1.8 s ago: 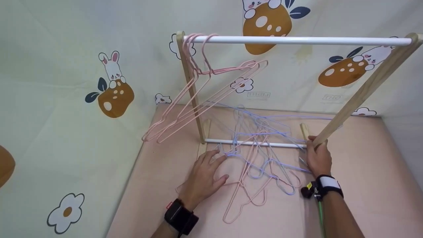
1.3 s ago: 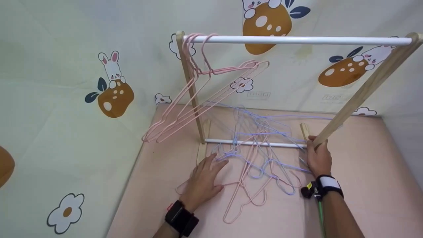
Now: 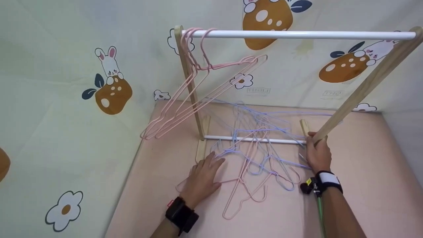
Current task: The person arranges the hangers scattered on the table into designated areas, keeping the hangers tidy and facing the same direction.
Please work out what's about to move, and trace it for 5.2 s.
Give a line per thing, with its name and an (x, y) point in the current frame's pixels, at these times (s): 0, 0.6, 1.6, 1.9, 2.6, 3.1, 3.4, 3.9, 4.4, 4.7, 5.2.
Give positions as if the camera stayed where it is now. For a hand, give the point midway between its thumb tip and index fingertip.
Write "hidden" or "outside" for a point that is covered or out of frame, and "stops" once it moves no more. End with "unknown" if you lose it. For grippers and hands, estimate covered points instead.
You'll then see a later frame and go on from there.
pink wire hanger: (233, 165) (233, 165) (232, 155) (232, 151) (234, 146) (234, 135) (232, 124) (229, 111) (227, 95) (223, 86) (221, 85)
left hand: (218, 172) (220, 172) (219, 168) (217, 165) (218, 159) (217, 148) (213, 139) (207, 125) (205, 111) (203, 103) (202, 101)

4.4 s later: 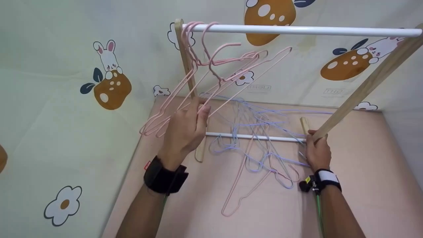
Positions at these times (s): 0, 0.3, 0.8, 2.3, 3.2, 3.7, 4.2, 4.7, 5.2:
pink wire hanger: (228, 91) (224, 82) (222, 81) stops
left hand: (205, 107) (203, 99) (203, 97) (201, 100) (194, 100) (192, 101) (199, 109) (231, 139) (248, 158)

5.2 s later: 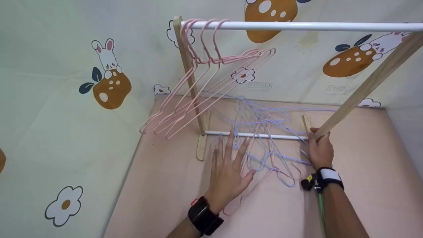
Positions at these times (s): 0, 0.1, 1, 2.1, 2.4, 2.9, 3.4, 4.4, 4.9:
pink wire hanger: (258, 167) (258, 167) (258, 167) (253, 166) (248, 166) (237, 162) (231, 160) (214, 156) (206, 156)
left hand: (249, 157) (251, 160) (258, 175) (244, 172) (237, 171) (229, 169) (222, 164) (200, 157) (189, 161)

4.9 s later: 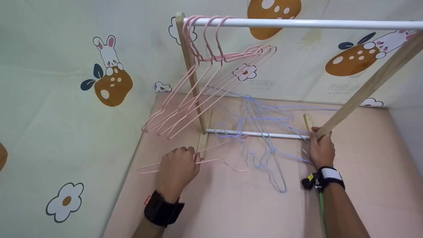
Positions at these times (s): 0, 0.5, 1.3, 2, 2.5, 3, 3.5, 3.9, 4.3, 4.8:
pink wire hanger: (208, 154) (203, 157) (197, 160) (209, 146) (220, 136) (224, 119) (225, 99) (226, 82) (224, 78) (222, 75)
left hand: (190, 159) (185, 164) (179, 167) (192, 155) (203, 144) (208, 126) (206, 106) (206, 95) (206, 91) (205, 89)

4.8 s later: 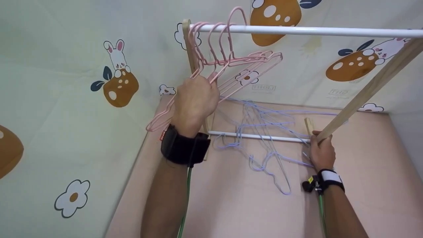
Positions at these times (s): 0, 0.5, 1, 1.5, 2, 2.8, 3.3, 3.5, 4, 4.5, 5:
pink wire hanger: (225, 79) (229, 90) (232, 85) stops
left hand: (209, 92) (211, 98) (215, 97) (207, 93) (229, 109) (215, 139) (203, 120) (204, 118) (205, 118) (207, 125) (206, 124)

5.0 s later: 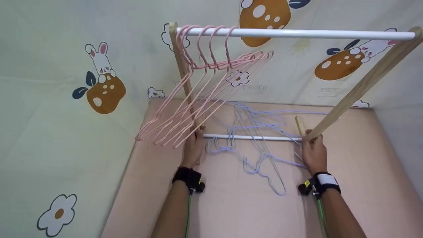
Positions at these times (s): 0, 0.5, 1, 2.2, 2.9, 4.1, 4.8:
blue wire hanger: (271, 146) (271, 146) (271, 146) (271, 146) (271, 149) (278, 163) (298, 162)
right hand: (305, 135) (310, 142) (307, 150) (304, 144) (297, 162) (310, 183) (334, 190)

